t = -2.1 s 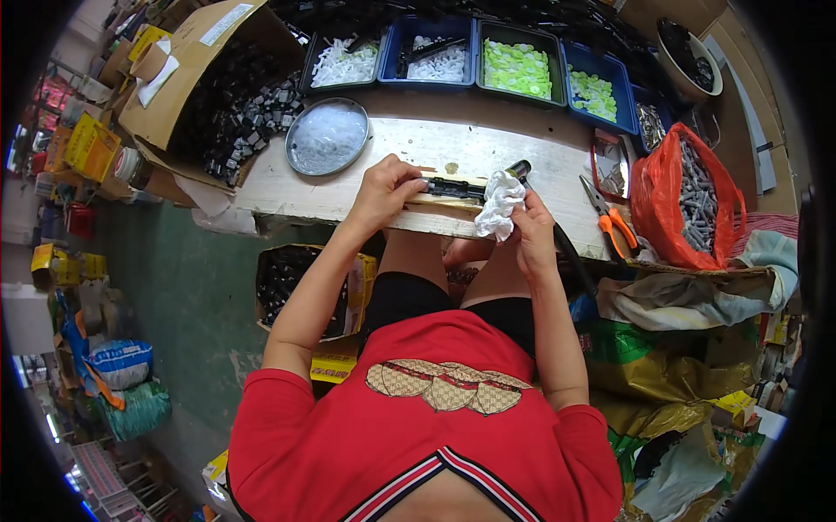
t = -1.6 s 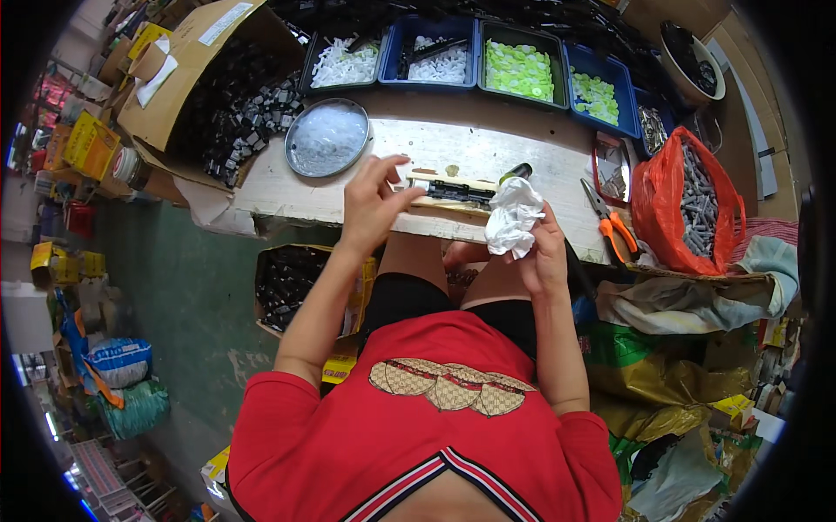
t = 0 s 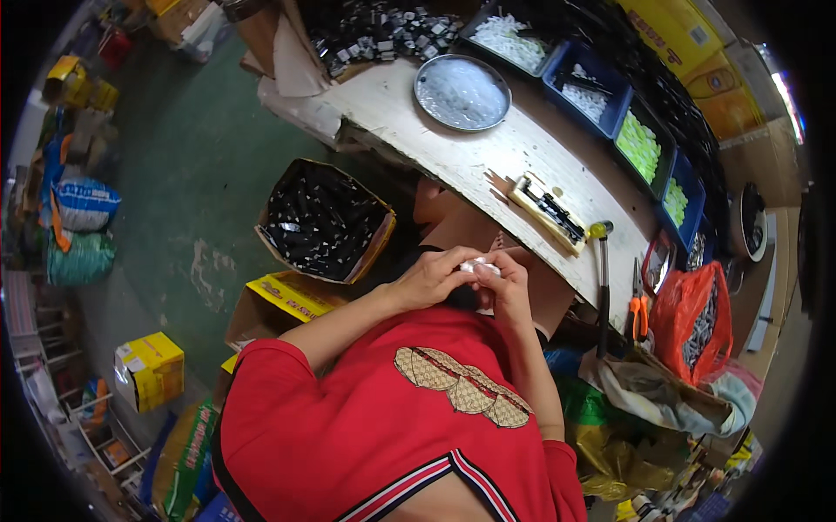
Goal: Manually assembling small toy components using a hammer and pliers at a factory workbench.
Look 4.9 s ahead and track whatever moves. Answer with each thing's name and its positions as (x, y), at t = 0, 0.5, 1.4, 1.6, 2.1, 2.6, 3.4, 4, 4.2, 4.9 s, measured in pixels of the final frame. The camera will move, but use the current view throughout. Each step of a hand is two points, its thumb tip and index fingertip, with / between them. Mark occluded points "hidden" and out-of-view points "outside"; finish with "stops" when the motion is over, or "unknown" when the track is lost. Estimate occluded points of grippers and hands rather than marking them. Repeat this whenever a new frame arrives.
crumpled white tissue: (479, 268) (400, 198) hidden hidden hidden hidden hidden hidden hidden hidden
left hand: (473, 273)/(479, 253) (395, 192)/(396, 196) (425, 178)/(432, 176) (482, 92)/(484, 92) (516, 70)/(524, 64) (510, 62)/(514, 60) (495, 41)/(497, 35) (540, 64)/(545, 58) (568, 103)/(567, 95) (595, 89)/(599, 85)
right hand: (481, 265)/(475, 262) (479, 285)/(478, 268) (507, 286)/(505, 282) (529, 286)/(530, 269) (550, 268)/(551, 260) (568, 264)/(569, 256) (707, 306)/(711, 300) (695, 308)/(696, 305) (693, 314)/(694, 310) (647, 273)/(645, 272)

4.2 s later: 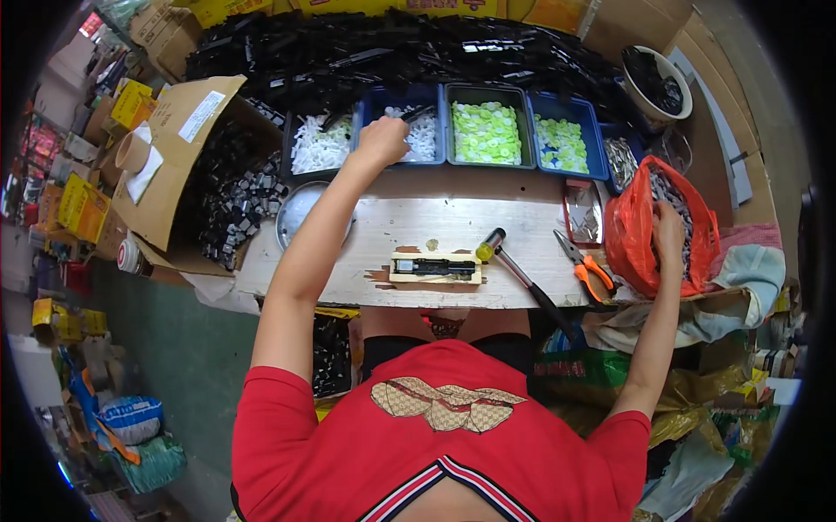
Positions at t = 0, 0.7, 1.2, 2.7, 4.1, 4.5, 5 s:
small white gear: hidden hidden (432, 216) (430, 261) hidden hidden hidden
left hand: (401, 145)/(398, 137) (403, 123)/(405, 114) (423, 220)/(425, 204) (426, 267)/(432, 252) (423, 258)/(415, 241) (484, 139)/(482, 135) (474, 129)/(477, 131)
right hand: (659, 214)/(658, 209) (584, 219)/(583, 219) (589, 216)/(588, 208) (440, 263)/(439, 258) (541, 207)/(540, 200) (582, 211)/(581, 206) (580, 212)/(580, 210)

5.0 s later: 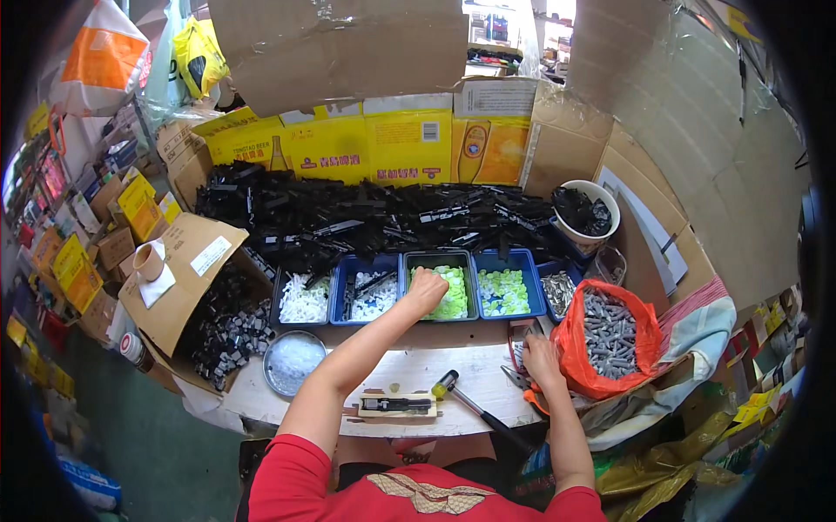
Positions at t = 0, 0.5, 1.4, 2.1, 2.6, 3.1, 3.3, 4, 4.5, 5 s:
small lime green gear: hidden (448, 365) (413, 394) (397, 406) hidden hidden hidden hidden hidden hidden
small green and white gear: hidden hidden hidden hidden hidden hidden hidden hidden (483, 315) (428, 377)
thin metal axle pin: hidden hidden hidden hidden hidden hidden hidden hidden (515, 344) (470, 362)
left hand: (433, 291)/(435, 292) (444, 371)/(449, 359) (400, 394)/(406, 390) (389, 414)/(389, 398) (390, 409)/(391, 399) (486, 304)/(487, 301) (490, 304)/(492, 303) (494, 304)/(496, 300) (475, 317)/(480, 311) (418, 381)/(424, 371)
right hand: (530, 348)/(530, 346) (470, 361)/(467, 362) (413, 391)/(410, 388) (404, 412)/(401, 408) (420, 402)/(412, 396) (532, 363)/(532, 358) (534, 361)/(532, 359) (532, 356)/(529, 352) (517, 345)/(514, 343) unknown

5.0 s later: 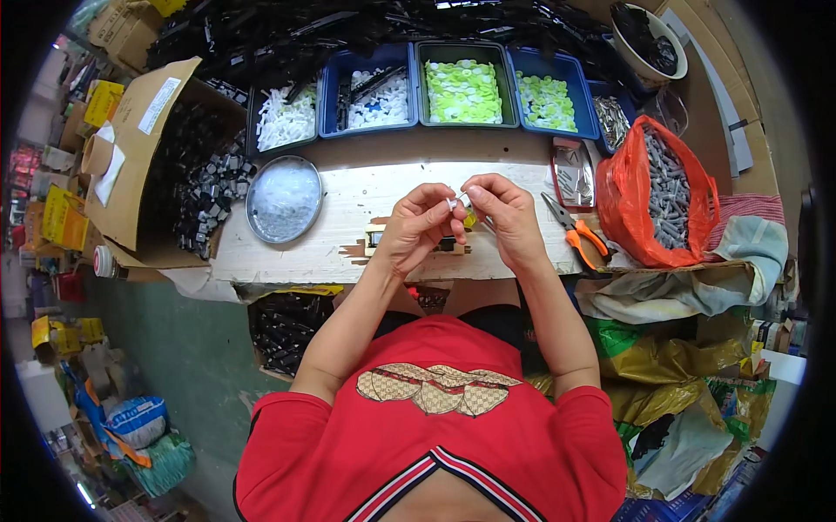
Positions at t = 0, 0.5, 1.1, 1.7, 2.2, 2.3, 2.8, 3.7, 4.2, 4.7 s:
black toy chassis: (441, 243) (441, 243) (441, 243) (408, 242) (406, 243) (415, 241) (426, 238) (407, 240) stops
small green and white gear: (456, 201) (436, 206) (425, 218) hidden hidden hidden hidden hidden hidden hidden
thin metal axle pin: (511, 184) (441, 204) (428, 223) hidden hidden hidden hidden hidden hidden hidden
small white plastic lever: hidden hidden hidden hidden hidden hidden hidden (289, 98) (284, 199) hidden
left hand: (443, 206)/(451, 193) (424, 208)/(430, 199) (416, 219)/(418, 210) (407, 245)/(404, 241) (405, 244)/(405, 237) (407, 243)/(405, 236) (418, 243)/(418, 234) (291, 96)/(291, 97) (283, 202)/(281, 196) (288, 197)/(288, 191)

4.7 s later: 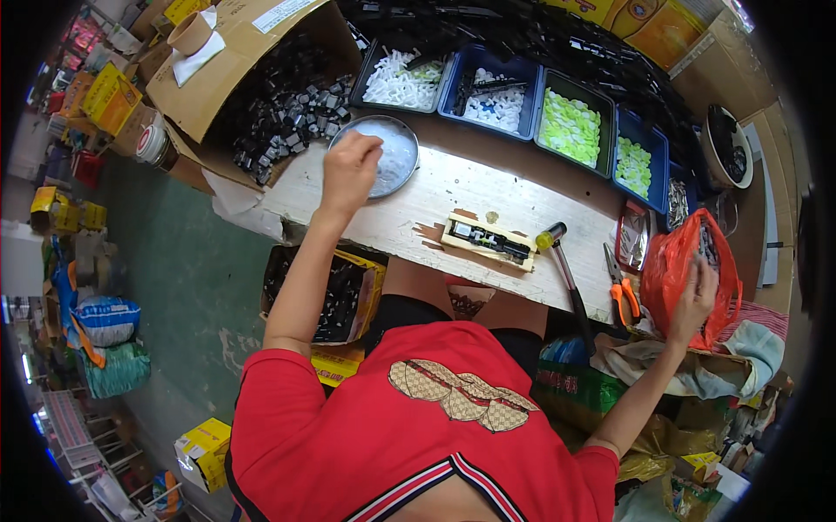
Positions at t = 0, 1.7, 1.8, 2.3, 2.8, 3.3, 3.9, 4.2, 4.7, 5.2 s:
left hand: (382, 155)/(385, 149) (464, 209)/(466, 199) (464, 215)/(467, 202) (485, 247)/(489, 229) (486, 246)/(487, 238) (484, 249)/(481, 247) stops
right hand: (692, 265)/(695, 256) (524, 255)/(524, 244) (528, 256)/(527, 246) (529, 259)/(531, 250) (524, 257)/(527, 250) (520, 252)/(534, 252) (559, 200)/(565, 204) (650, 117)/(659, 117) (648, 124)/(637, 106) (611, 98)/(609, 82)

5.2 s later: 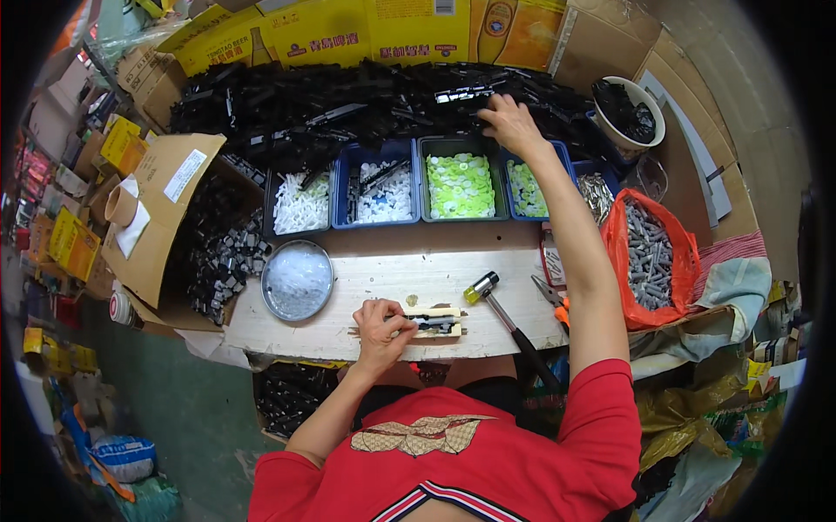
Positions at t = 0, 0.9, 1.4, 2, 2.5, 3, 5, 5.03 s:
yellow-tipped hammer with black handle: (511, 326) (511, 326) (511, 326) (511, 326) (478, 316) (458, 323) (500, 309) (504, 316)
black toy chassis: (422, 324) (384, 321) (387, 322) (408, 322) (422, 322) (423, 325) (425, 316) (424, 311)
black plastic toy cover: hidden (393, 315) (396, 315) (413, 315) (427, 314) (426, 318) (430, 310) (428, 305)
left hand: (415, 330)/(411, 328) (386, 330)/(379, 294) (386, 327)/(385, 292) (386, 327)/(397, 303) (385, 325)/(416, 316) (391, 326)/(417, 316) (416, 321)/(426, 298) (413, 318)/(422, 293)
right hand: (491, 131)/(483, 117) (404, 325)/(391, 306) (406, 325)/(398, 309) (445, 309)/(447, 291) (480, 324)/(479, 309) (460, 324)/(467, 317) (516, 298)/(512, 282) (528, 301)/(526, 284)

